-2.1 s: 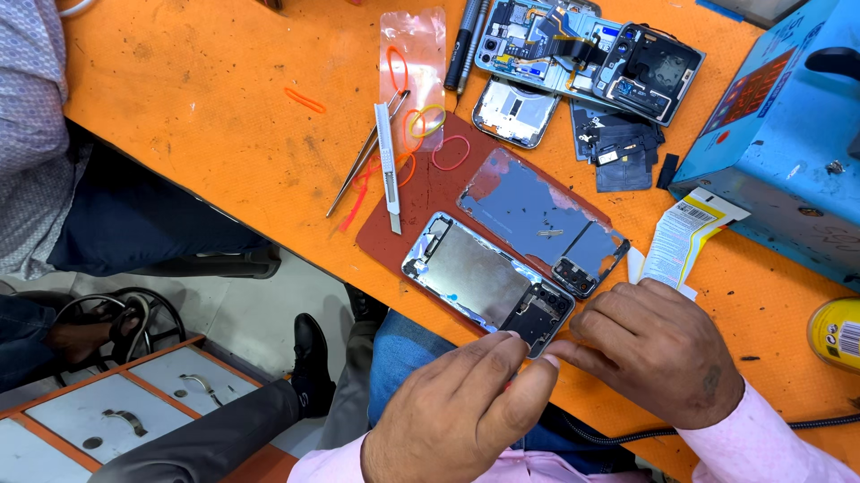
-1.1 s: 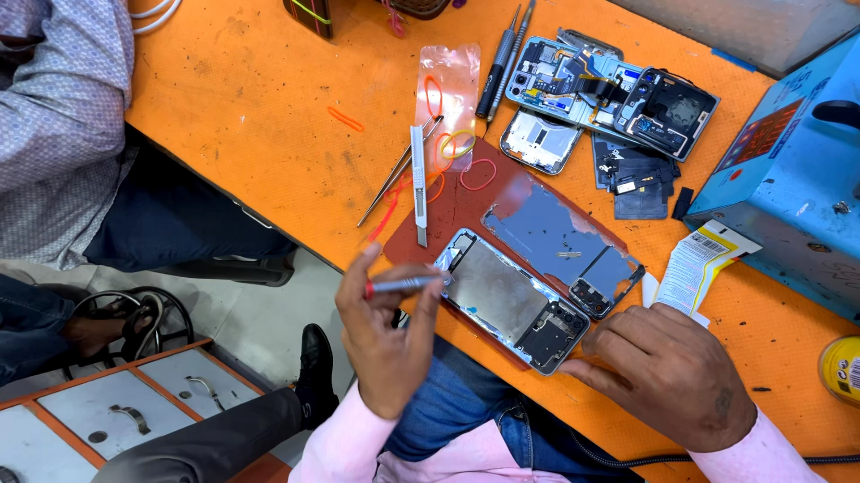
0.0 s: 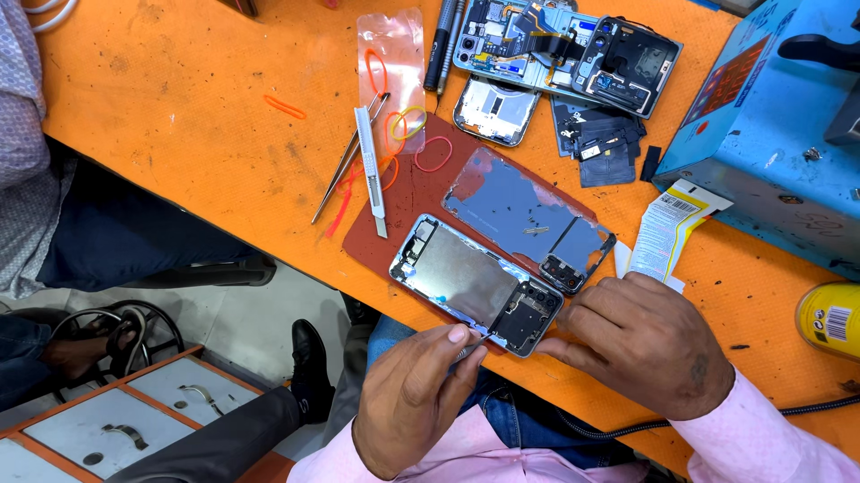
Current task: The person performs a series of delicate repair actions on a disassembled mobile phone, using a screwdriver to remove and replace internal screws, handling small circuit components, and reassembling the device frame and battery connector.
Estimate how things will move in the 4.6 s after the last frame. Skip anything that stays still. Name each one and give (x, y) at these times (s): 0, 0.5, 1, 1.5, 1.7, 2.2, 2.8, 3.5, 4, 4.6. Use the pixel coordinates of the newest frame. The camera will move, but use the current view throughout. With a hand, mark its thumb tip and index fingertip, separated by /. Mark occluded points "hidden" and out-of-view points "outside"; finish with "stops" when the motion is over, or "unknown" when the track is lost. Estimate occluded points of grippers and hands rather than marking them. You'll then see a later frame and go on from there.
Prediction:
grey precision screwdriver with red cap: (464, 352) hidden hidden hidden hidden hidden hidden hidden hidden (433, 343)
left hand: (482, 355)/(455, 330) (480, 381)/(492, 341) (501, 385)/(512, 356) (499, 366)/(505, 331) (507, 388)/(531, 360) (495, 374)/(512, 341) (510, 351)/(488, 320) (485, 396)/(507, 361) (491, 376)/(506, 339) (469, 344)/(421, 318)
right hand: (545, 352)/(567, 325) (547, 353)/(567, 325) (549, 355)/(566, 326) (545, 361)/(564, 333) (543, 365)/(563, 333) (545, 341)/(562, 313) (524, 357)/(529, 323) (514, 353)/(518, 328) (506, 361)/(511, 333) (511, 360)/(503, 332)

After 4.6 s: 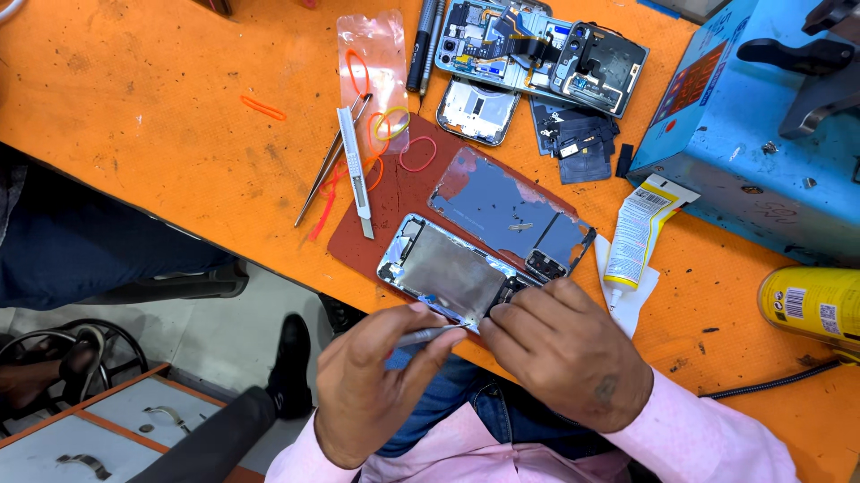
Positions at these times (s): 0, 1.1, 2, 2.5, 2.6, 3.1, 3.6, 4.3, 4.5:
grey precision screwdriver with red cap: (422, 335) (374, 333) (408, 325) (500, 322) (515, 317) hidden hidden hidden hidden
left hand: (457, 335)/(410, 310) (413, 328)/(348, 304) (443, 323)/(390, 294) (523, 330)/(500, 290) (534, 329)/(519, 280) (549, 373)/(584, 331) (554, 358)/(577, 328) (564, 337)/(559, 313) (565, 322)/(548, 294)
right hand: (497, 348)/(488, 322) (491, 340)/(486, 320) (515, 220)/(505, 209) (559, 317)/(572, 273) (553, 331)/(566, 277) (562, 329)/(562, 280) (563, 320)/(562, 278) (548, 327)/(564, 280) (546, 330)/(562, 282)

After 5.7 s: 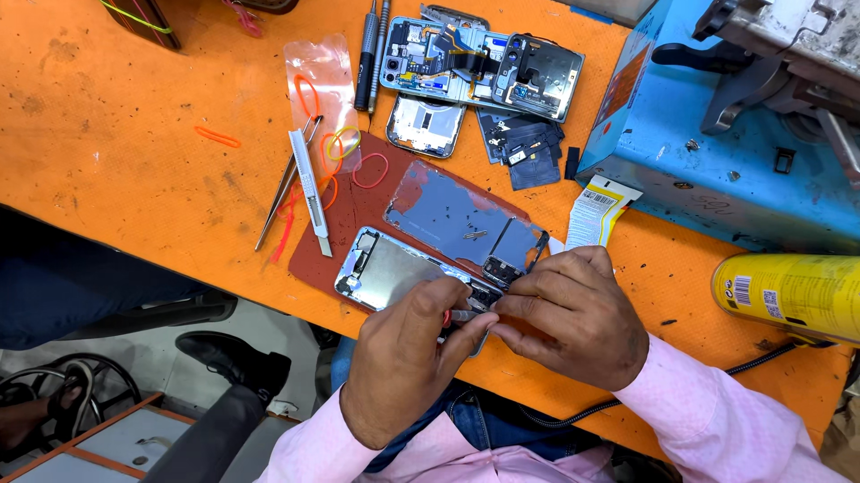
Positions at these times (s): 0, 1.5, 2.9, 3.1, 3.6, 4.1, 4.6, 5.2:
grey precision screwdriver with red cap: (464, 315) (364, 297) hidden hidden hidden hidden hidden hidden
left hand: (491, 323)/(455, 284) (400, 296)/(346, 266) (499, 315)/(513, 269) (509, 332)/(531, 291) (499, 317)/(528, 255) (508, 324)/(546, 261) (528, 309)/(542, 267) (520, 296)/(548, 246)
right hand: (498, 332)/(504, 307) (483, 336)/(485, 322) (516, 311)/(520, 286) (526, 309)/(527, 289) (521, 305)/(528, 290) (524, 301)/(540, 285) (517, 303)/(534, 289) (521, 309)/(532, 287)

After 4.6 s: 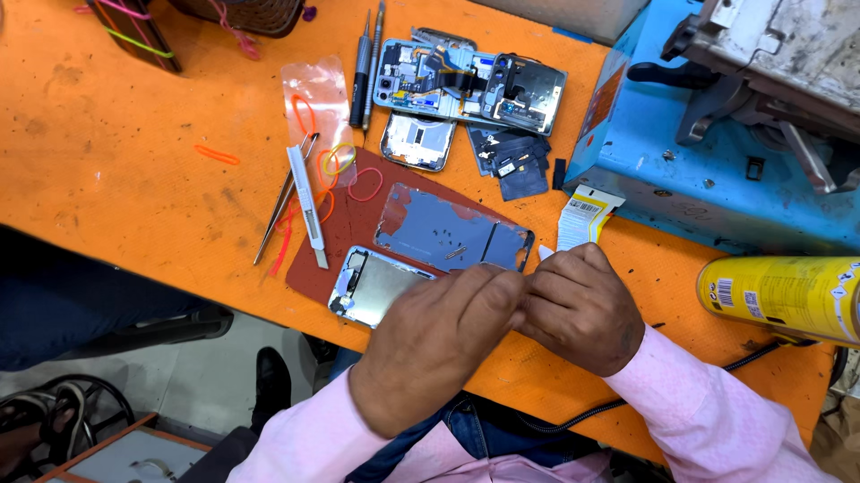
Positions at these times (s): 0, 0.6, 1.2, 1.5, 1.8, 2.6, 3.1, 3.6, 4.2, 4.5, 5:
grey precision screwdriver with red cap: hidden hidden hidden hidden hidden (457, 283) (408, 317) (446, 323) (444, 320) stops
left hand: (511, 323)/(522, 282) (504, 309)/(528, 261) (499, 317)/(508, 278) (496, 325)/(532, 281) (492, 313)/(523, 271) (483, 308)/(432, 247) (440, 323)/(367, 296) (471, 332)/(419, 298) (475, 350)/(502, 323) (472, 339)/(490, 311) (469, 329)/(411, 285)
right hand: (505, 315)/(521, 301) (510, 321)/(519, 299) (509, 319)/(514, 294) (507, 318)/(516, 296) (503, 318)/(513, 294) (495, 322)/(503, 298) (480, 279)/(460, 257) (500, 306)/(502, 292) (503, 332)/(507, 308) (499, 327)/(504, 310) (492, 342)/(488, 320)

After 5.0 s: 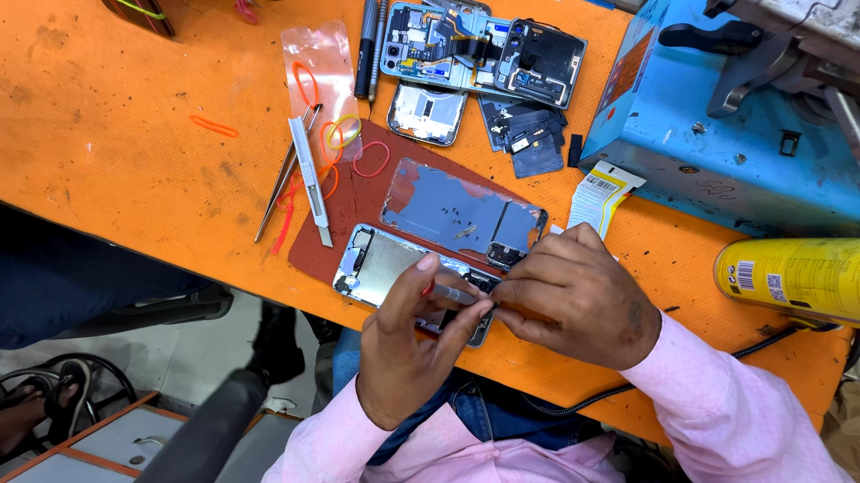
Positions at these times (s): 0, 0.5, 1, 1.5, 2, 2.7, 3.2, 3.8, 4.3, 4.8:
grey precision screwdriver with red cap: (453, 294) (383, 279) (383, 285) stops
left hand: (480, 307)/(424, 260) (428, 290)/(337, 249) (430, 298)/(338, 259) (428, 296)/(334, 261) (429, 296)/(338, 261) (429, 299)/(335, 264) (427, 297)/(332, 264) (431, 296)/(337, 264) stops

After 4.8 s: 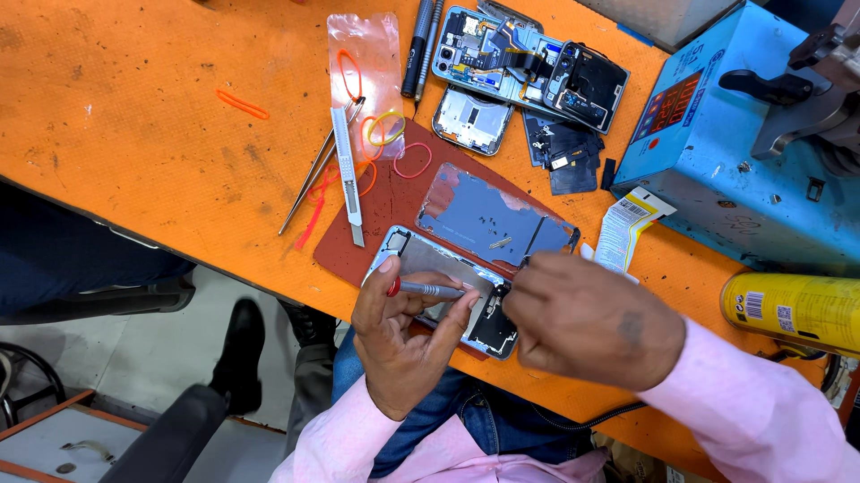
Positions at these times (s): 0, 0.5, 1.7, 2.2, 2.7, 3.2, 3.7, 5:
grey precision screwdriver with red cap: (430, 290) (442, 302) (542, 356) (540, 360) (566, 348) hidden hidden (427, 288)
left hand: (468, 304)/(395, 262) (476, 312)/(410, 277) (538, 351)/(595, 354) (526, 377)/(580, 371) (560, 377)/(601, 360) (548, 360)/(591, 337) (546, 358)/(590, 335) (464, 308)/(394, 250)
right hand: (525, 339)/(528, 315) (524, 258)/(527, 243) (541, 326)/(518, 307) (536, 335)/(520, 307) (535, 332)/(524, 307) (535, 337)/(526, 307) (536, 335)/(532, 308) (513, 359)/(522, 350)

